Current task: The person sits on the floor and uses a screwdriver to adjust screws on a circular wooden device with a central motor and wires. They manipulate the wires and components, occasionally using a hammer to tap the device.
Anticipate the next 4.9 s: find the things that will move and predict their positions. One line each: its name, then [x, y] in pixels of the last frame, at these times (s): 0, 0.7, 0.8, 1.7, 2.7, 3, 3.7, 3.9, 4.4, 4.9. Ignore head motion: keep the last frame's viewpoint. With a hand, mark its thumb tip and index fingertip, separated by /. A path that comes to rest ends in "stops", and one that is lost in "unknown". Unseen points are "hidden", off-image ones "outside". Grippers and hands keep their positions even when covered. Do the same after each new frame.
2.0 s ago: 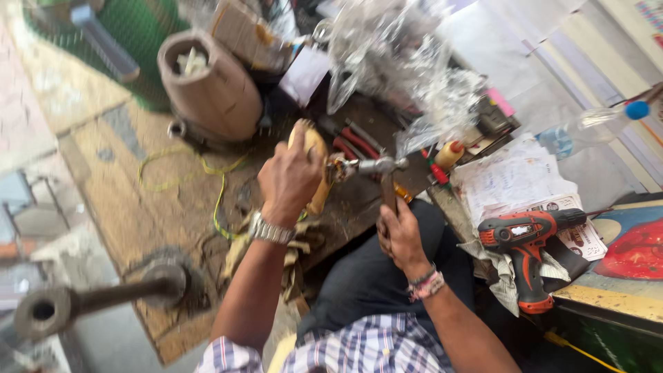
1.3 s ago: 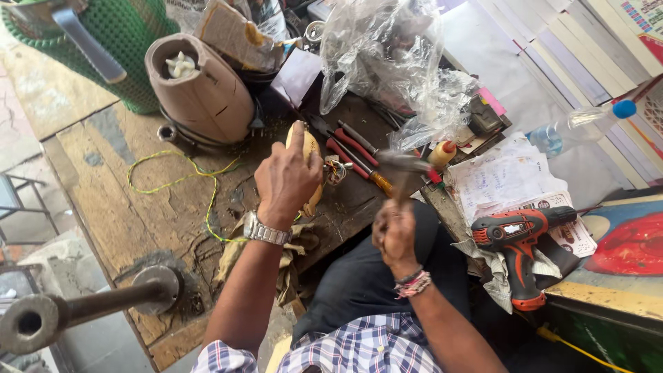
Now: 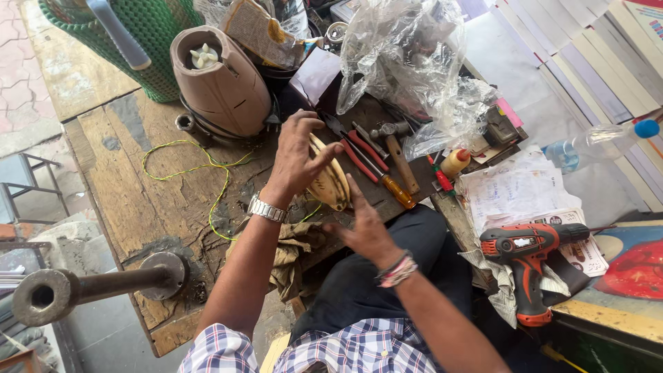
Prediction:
long red and yellow screwdriver: [441, 178] [438, 174] [439, 173] [397, 253] [384, 257] [376, 263] [397, 251] [411, 237] [407, 235] [423, 216]
left hand: [340, 153]/[320, 125] [323, 154]/[295, 116] [324, 155]/[297, 118] [317, 148]/[293, 120] [320, 159]/[300, 125] [323, 160]/[302, 125] [377, 155]/[353, 138] [336, 144]/[323, 123] [300, 170]/[294, 160] [334, 170]/[335, 140]
right hand: [331, 221]/[352, 174] [436, 181]/[444, 167] [437, 182]/[446, 164] [416, 285]/[418, 265] [392, 278]/[390, 259] [391, 282]/[380, 269] [405, 270]/[400, 258] [416, 256]/[419, 237] [416, 255]/[417, 237] [427, 248]/[431, 228]

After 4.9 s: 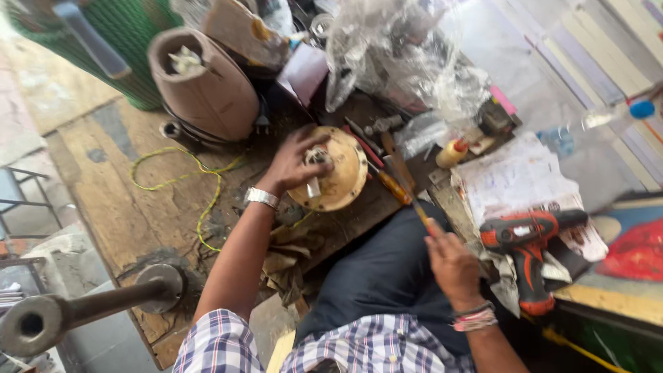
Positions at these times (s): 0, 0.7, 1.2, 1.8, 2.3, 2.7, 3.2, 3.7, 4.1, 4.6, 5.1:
long red and yellow screwdriver: [422, 213] [396, 257] [393, 254] [385, 256] [398, 255] [396, 257] [387, 253] [379, 254] [375, 258] [381, 249] [376, 265]
left hand: [330, 170]/[329, 139] [327, 164]/[324, 135] [330, 165]/[324, 135] [323, 161]/[317, 136] [324, 162]/[317, 134] [328, 170]/[316, 132] [319, 157]/[317, 131] [317, 153]/[313, 130] [317, 155]/[314, 133] [324, 186]/[309, 141] [313, 172]/[316, 149]
right hand: [426, 244]/[430, 224] [406, 282]/[406, 262] [403, 282]/[401, 257] [395, 279]/[386, 260] [407, 280]/[406, 255] [402, 280]/[402, 257] [393, 276]/[392, 254] [392, 266]/[381, 253] [385, 275]/[375, 260] [383, 268]/[388, 244] [336, 188]/[333, 168]

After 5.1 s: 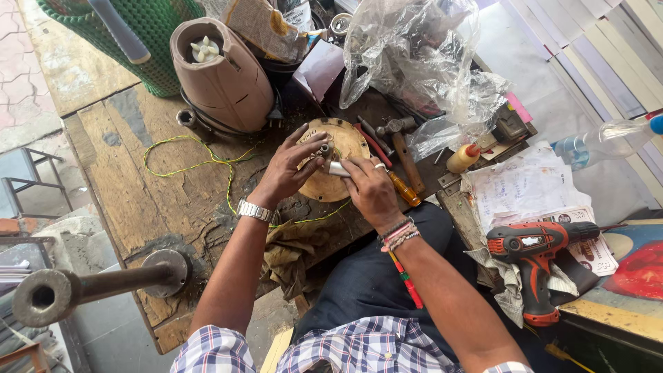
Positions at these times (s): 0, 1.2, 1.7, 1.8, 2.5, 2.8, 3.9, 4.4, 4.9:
long red and yellow screwdriver: [395, 261] [395, 261] [395, 261] [395, 261] [395, 261] [383, 247] [439, 224] [360, 193] [315, 219]
yellow-green twisted wire: [214, 161] [229, 179] [198, 92] [175, 50] [177, 36] [197, 30] stops
left hand: [324, 164]/[328, 141] [333, 225]/[329, 203] [149, 76]/[155, 94] [126, 37]/[131, 43] [135, 27]/[147, 4] [264, 166]/[259, 160] [405, 210]/[408, 193] [364, 208]/[369, 200] [315, 224]/[323, 228]
right hand: [345, 181]/[344, 161] [347, 181]/[346, 180] [363, 167]/[353, 158] [356, 175]/[350, 164] [383, 246]/[384, 225] [387, 266]/[390, 247] [417, 225]/[421, 220] [417, 187]/[418, 178] [422, 143]/[421, 121]

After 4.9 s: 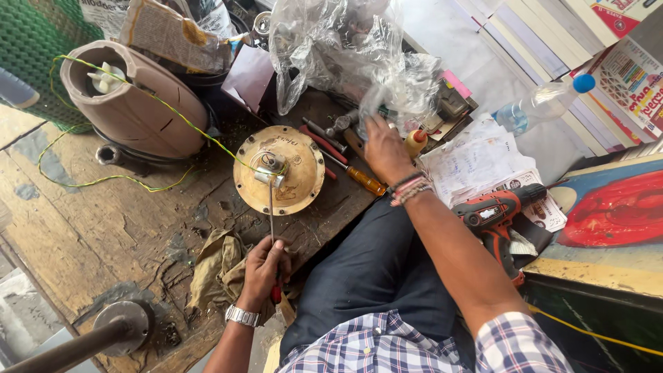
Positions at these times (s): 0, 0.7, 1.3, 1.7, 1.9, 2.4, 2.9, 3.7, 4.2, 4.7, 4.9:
long red and yellow screwdriver: [273, 245] [274, 245] [272, 239] [274, 242] [274, 244] [273, 244] [239, 234] [160, 222] [165, 215] [167, 213] [173, 201]
small green screwdriver: hidden hidden hidden hidden [389, 113] [392, 118] [439, 168] [356, 188] [356, 187] stops
small oil bottle with red cap: [414, 143] [414, 143] [384, 144] [399, 159] stops
left hand: [279, 243]/[289, 245] [284, 244]/[291, 243] [288, 242]/[290, 237] [290, 243]/[289, 236] [291, 245]/[290, 238] [281, 241]/[290, 239] [241, 237]/[243, 217] [196, 205]/[190, 205] [201, 199]/[193, 200] [208, 198]/[211, 186] [220, 191]/[223, 181]
right hand: [372, 140]/[366, 119] [431, 176]/[425, 163] [388, 157]/[393, 137] [391, 114]/[392, 102] [392, 115]/[395, 101] [395, 122]/[393, 113] [447, 169]/[451, 163] [361, 191]/[360, 180] [360, 191]/[359, 181] [361, 186]/[357, 184] [350, 184]/[351, 177]

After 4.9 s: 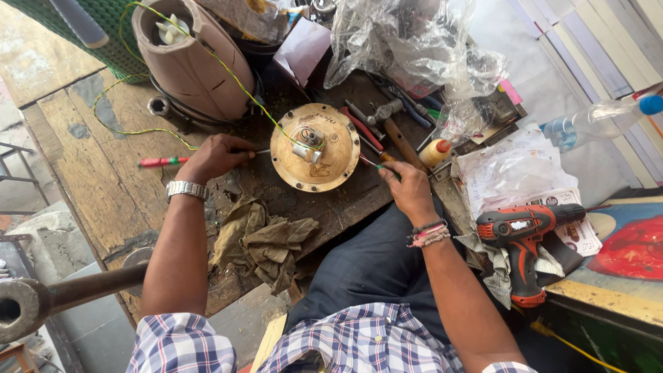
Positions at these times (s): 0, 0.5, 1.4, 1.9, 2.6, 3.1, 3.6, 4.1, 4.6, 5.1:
round cream fan motor housing: [315, 147] [316, 164] [314, 158] [312, 159] [313, 162] [315, 163] [314, 164] [313, 157] stops
long red and yellow screwdriver: [205, 159] [200, 172] [182, 165] [218, 151] [195, 180] [198, 173] [203, 182] [202, 171] [189, 161] [180, 152]
small green screwdriver: [384, 170] [384, 183] [380, 174] [374, 164] [384, 179] [369, 184] [366, 187] [380, 181] [376, 173] [374, 170]
left hand: [250, 156]/[255, 147] [255, 169]/[257, 163] [255, 164]/[259, 160] [264, 164]/[261, 169] [252, 168]/[252, 161] [255, 170]/[255, 166] [260, 171]/[261, 164] [259, 164]/[257, 159] stops
right hand: [380, 170]/[381, 163] [380, 183]/[377, 175] [375, 179]/[374, 170] [369, 171]/[367, 166] [378, 180]/[376, 171] [355, 188]/[360, 169] [352, 188]/[358, 167] [373, 182]/[371, 173] [370, 180]/[362, 167] [367, 177]/[365, 173]

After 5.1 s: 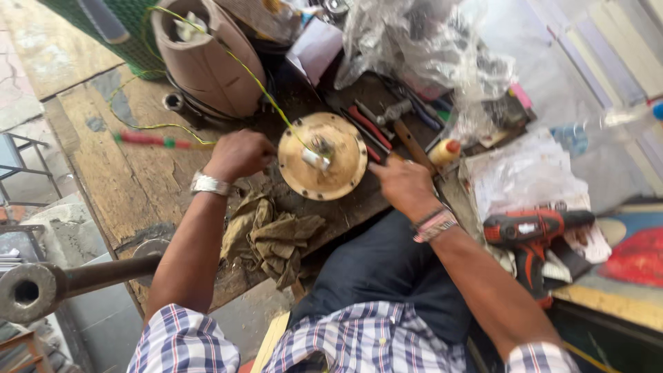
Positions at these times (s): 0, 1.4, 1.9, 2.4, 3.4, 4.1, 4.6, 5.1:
long red and yellow screwdriver: [193, 145] [196, 141] [208, 163] [218, 169] [218, 161] [209, 161] [200, 153] [240, 183]
small green screwdriver: [384, 169] [385, 157] [383, 162] [384, 162] [388, 164] [384, 162] [385, 160] [393, 194]
left hand: [268, 158]/[272, 154] [272, 159]/[275, 158] [273, 164]/[277, 160] [265, 162]/[267, 154] [269, 158]/[276, 150] [266, 161]/[272, 157] [267, 167]/[273, 163] [258, 178]/[262, 160]
right hand: [377, 175]/[375, 171] [380, 165]/[375, 157] [376, 165]/[372, 158] [376, 165]/[374, 159] [380, 170]/[371, 160] [379, 164]/[370, 158] [382, 165]/[372, 159] [391, 198]/[392, 183]

